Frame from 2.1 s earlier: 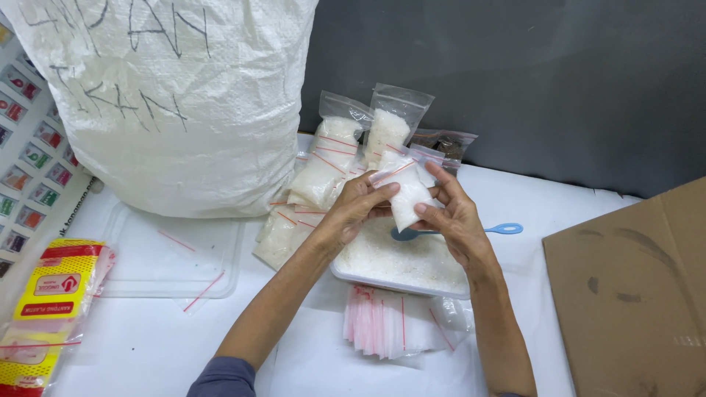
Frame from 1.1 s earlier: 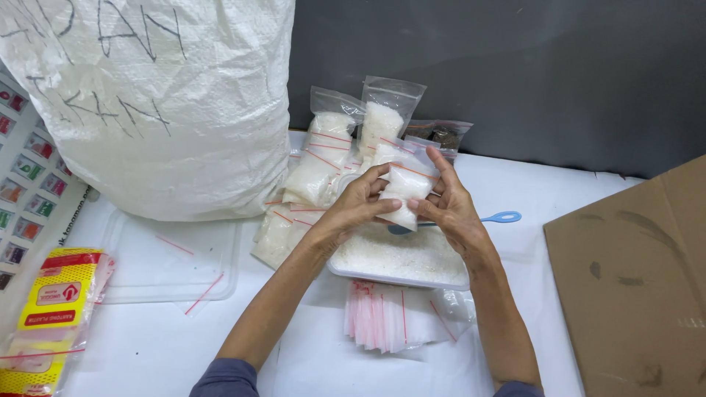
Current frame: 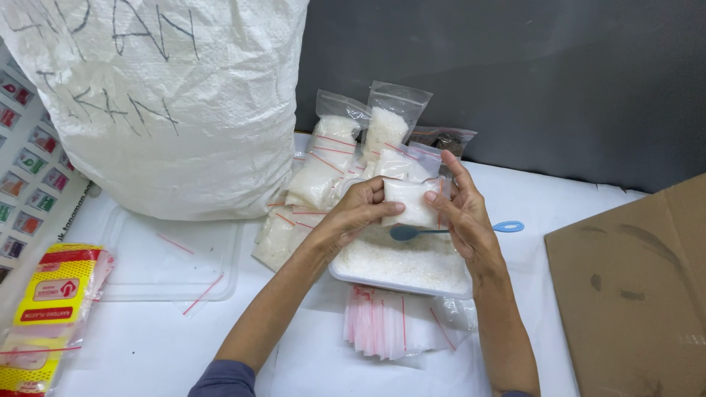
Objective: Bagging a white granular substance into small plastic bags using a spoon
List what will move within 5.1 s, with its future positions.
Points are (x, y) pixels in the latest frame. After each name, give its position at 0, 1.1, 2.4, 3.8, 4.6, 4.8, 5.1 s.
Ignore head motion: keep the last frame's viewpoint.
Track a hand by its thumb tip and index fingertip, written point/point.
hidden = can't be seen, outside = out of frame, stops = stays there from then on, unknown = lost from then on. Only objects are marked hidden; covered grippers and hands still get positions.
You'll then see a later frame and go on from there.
small filled zip bag of white granules: (411, 203) (401, 184) (408, 205) (394, 193) (368, 156) (373, 158) (365, 167)
left hand: (403, 209)/(404, 186) (389, 176)/(385, 166) (412, 217)/(418, 201) (407, 207)/(404, 184) (374, 162)/(367, 145) (373, 161)/(362, 139) (344, 141)/(348, 127)
right hand: (428, 193)/(445, 154) (428, 197)/(442, 156) (432, 194)/(445, 154) (403, 216)/(419, 167) (420, 191)/(431, 160) stops

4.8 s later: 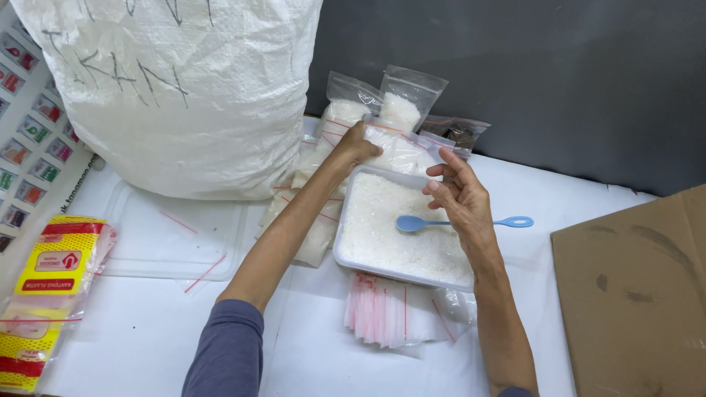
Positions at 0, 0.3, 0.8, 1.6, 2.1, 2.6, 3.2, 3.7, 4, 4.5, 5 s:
small clear zip bag with red seal: hidden hidden hidden hidden (485, 289) (518, 293) (462, 225) (438, 212) (425, 177) (411, 187) (408, 188)
left hand: (381, 149)/(370, 126) (352, 127)/(357, 112) (375, 334)/(387, 310) (470, 325)/(468, 326) (484, 295)/(488, 286) (491, 300)/(508, 302) (448, 208)/(453, 208) (426, 204)/(429, 198) (404, 190)/(403, 183) (399, 191)/(398, 188) (401, 195)/(403, 189)
right hand: (430, 181)/(443, 150) (429, 182)/(443, 151) (428, 185)/(443, 153) (582, 206)/(602, 173) outside outside (471, 213)/(474, 176) (466, 208)/(460, 174) (442, 195)/(449, 174) (396, 204)/(399, 189) (397, 205)/(398, 198)

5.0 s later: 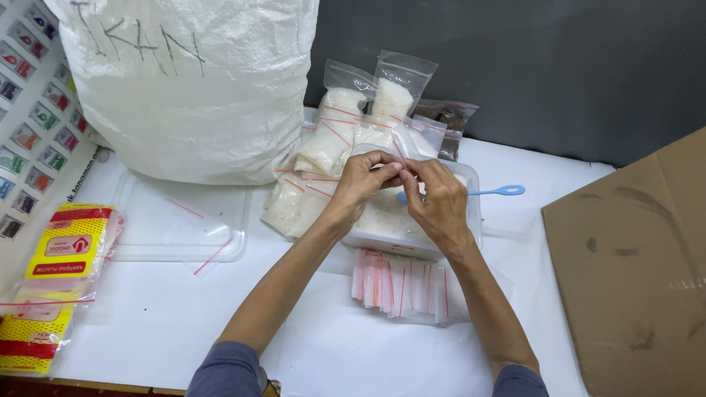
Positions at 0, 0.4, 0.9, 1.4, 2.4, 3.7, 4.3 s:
right hand: (402, 170)/(402, 163) (411, 169)/(406, 169) (404, 173)/(406, 167) (410, 166)/(408, 160) (406, 173)/(409, 169) (412, 169)/(408, 169) (432, 163)/(429, 160)

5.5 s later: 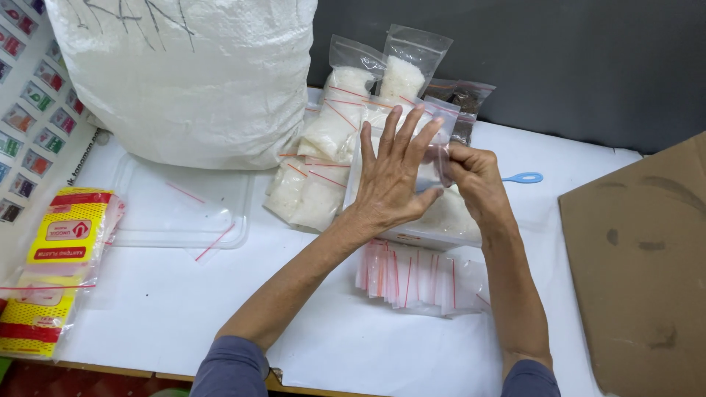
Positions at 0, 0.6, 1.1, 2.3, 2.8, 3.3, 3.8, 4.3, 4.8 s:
small clear zip bag with red seal: (434, 165) (420, 162) (407, 146) (400, 144) (409, 152) (406, 153) (406, 152) (406, 154) (410, 159)
blue plastic spoon: (474, 181) (474, 181) (472, 181) (466, 189) (479, 178) (475, 179) (456, 193) (494, 174) (502, 173)
left hand: (437, 189)/(438, 121) (427, 183)/(420, 139) (405, 166)/(407, 120) (389, 159)/(395, 115) (391, 135)/(409, 120) (389, 161)/(404, 123) (393, 168)/(407, 124) (394, 171)/(407, 126) (385, 172)/(413, 137)
right hand: (437, 165)/(424, 154) (423, 163)/(415, 157) (458, 187)/(450, 182) (446, 188)/(434, 192) (454, 176)/(444, 171) (453, 187)/(443, 179) (433, 199)/(421, 193) (477, 179)/(468, 169) (487, 174)/(474, 166)

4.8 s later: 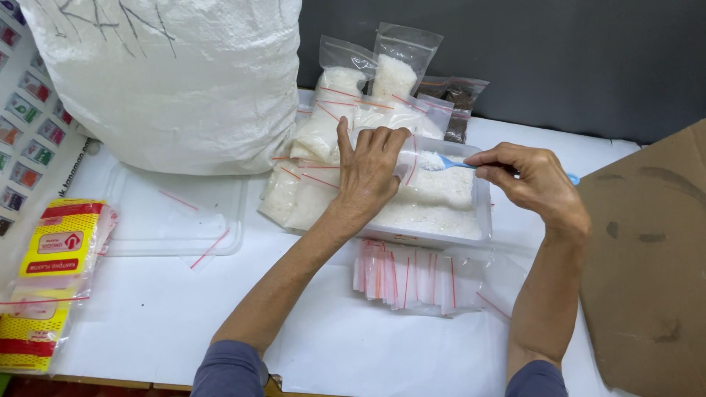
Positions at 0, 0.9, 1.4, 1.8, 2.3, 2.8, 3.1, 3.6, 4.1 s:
blue plastic spoon: (495, 169) (511, 171) (454, 195) (472, 178) (468, 187) (464, 184) (503, 175) (466, 177) (462, 187)
left hand: (378, 172)/(404, 135) (377, 158)/(391, 131) stops
right hand: (480, 170)/(467, 162) (480, 168)/(475, 164) (433, 205)/(420, 201) (451, 183)/(439, 176) (449, 194)/(439, 188) (444, 194)/(432, 187) (478, 185)/(470, 178) (446, 185)/(433, 178) (437, 193)/(428, 196)

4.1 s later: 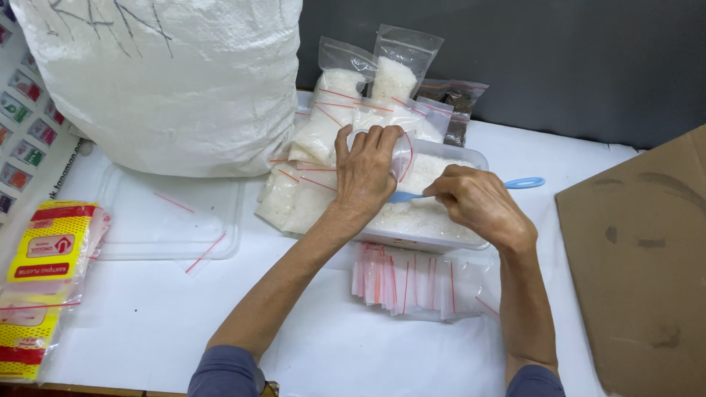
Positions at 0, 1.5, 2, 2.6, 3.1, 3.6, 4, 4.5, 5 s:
blue plastic spoon: (463, 191) (481, 185) (458, 199) (460, 191) (499, 177) (473, 178) (511, 173) (477, 192) (476, 187)
left hand: (381, 164)/(399, 133) (381, 167)/(400, 135) (382, 164)/(401, 134) (382, 165)/(402, 137) (377, 174)/(402, 144) (389, 174)/(413, 152) (386, 168)/(405, 142) stops
right hand: (438, 197)/(429, 200) (457, 193)/(448, 188) (437, 208)/(424, 206) (441, 195)/(427, 191) (481, 178)/(470, 174) (441, 175)/(435, 167) (477, 170)/(470, 169) (451, 202)/(443, 197) (454, 191)/(446, 185)

